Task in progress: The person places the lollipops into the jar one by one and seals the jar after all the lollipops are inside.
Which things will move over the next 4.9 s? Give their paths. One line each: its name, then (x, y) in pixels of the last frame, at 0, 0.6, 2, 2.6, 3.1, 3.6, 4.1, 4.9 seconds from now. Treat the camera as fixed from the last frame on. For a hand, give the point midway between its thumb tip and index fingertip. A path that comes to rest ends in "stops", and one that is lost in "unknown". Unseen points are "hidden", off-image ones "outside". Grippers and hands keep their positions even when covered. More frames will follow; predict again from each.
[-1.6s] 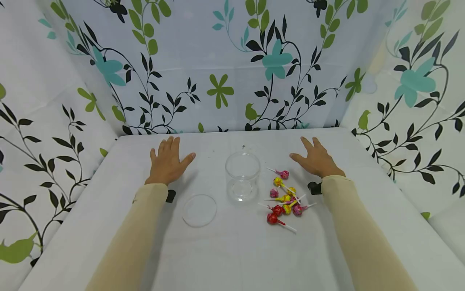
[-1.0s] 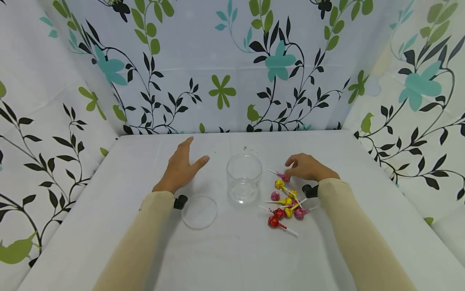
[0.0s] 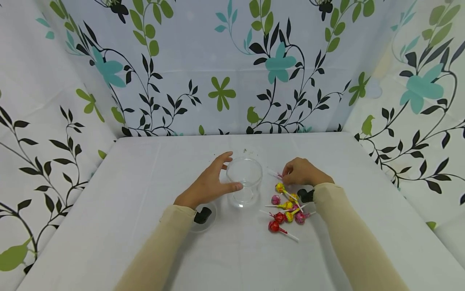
pink lollipop: (285, 178) (286, 165) (261, 167) (258, 170) (252, 198) stops
left hand: (234, 168) (241, 172) stops
right hand: (279, 180) (280, 166) (257, 169) (253, 171) (255, 170) (267, 167) (273, 179) (273, 188)

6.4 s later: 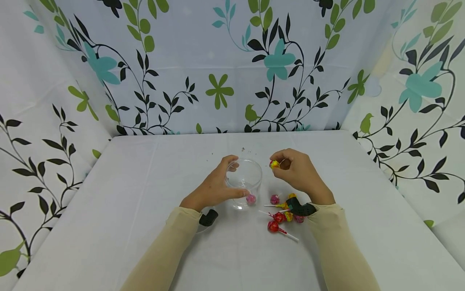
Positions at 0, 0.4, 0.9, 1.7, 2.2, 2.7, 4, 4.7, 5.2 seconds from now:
yellow lollipop: (275, 164) (271, 162) (264, 163) (253, 167) (246, 175) (240, 199) stops
yellow lollipop: (292, 196) (292, 196) (292, 196) (292, 196) (292, 196) (292, 196) (292, 196) (295, 196) (294, 187)
right hand: (269, 165) (265, 163) (257, 163) (247, 167) (244, 168) (245, 168) (284, 186) (287, 197) (287, 187)

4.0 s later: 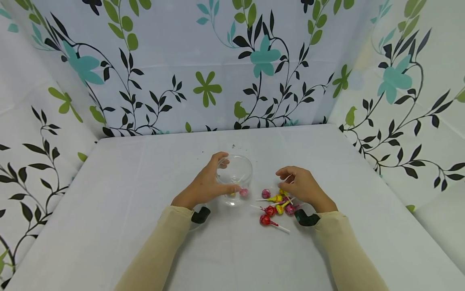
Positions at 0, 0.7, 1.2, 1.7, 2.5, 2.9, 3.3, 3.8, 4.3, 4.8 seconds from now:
yellow lollipop: (283, 192) (284, 190) (283, 181) (280, 168) (269, 159) (262, 158) (254, 160) (249, 164) (244, 166) (235, 196)
right hand: (273, 180) (277, 191) (277, 181) (273, 168) (264, 158) (257, 157) (249, 160) (243, 164) (239, 167) (239, 163)

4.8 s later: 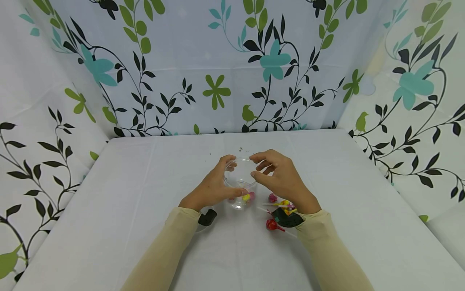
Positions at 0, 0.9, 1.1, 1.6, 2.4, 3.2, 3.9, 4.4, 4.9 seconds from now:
pink lollipop: (272, 198) (272, 198) (272, 198) (272, 198) (275, 196) (272, 197) (273, 194) (273, 183) (271, 173)
right hand: (248, 166) (255, 165) (258, 168) (266, 187) (270, 195) (268, 197) (268, 195) (270, 185) (268, 175)

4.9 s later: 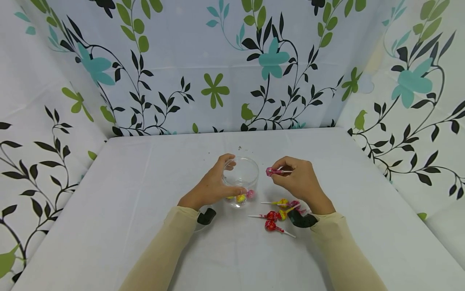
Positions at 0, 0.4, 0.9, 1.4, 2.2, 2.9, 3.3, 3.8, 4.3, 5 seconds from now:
pink lollipop: (270, 171) (266, 165) (258, 163) (251, 165) (238, 182) stops
yellow lollipop: (283, 203) (283, 203) (283, 203) (283, 203) (283, 203) (283, 203) (283, 203) (283, 202) (284, 189) (286, 174)
right hand: (267, 173) (264, 167) (256, 165) (249, 167) (251, 162) (264, 170) (273, 192) (278, 205) (277, 191) (278, 174)

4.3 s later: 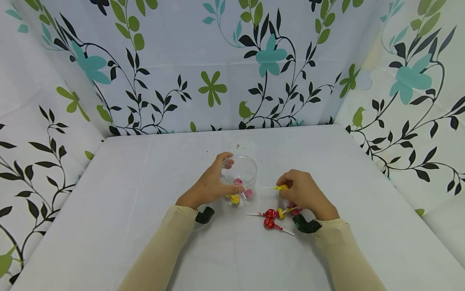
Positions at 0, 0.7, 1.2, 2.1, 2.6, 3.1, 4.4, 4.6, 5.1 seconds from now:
yellow lollipop: (282, 188) (284, 172) (280, 164) (264, 162) (254, 164) (241, 182) stops
right hand: (276, 189) (277, 173) (271, 165) (255, 162) (246, 164) (250, 160) (275, 175) (280, 182) (285, 200)

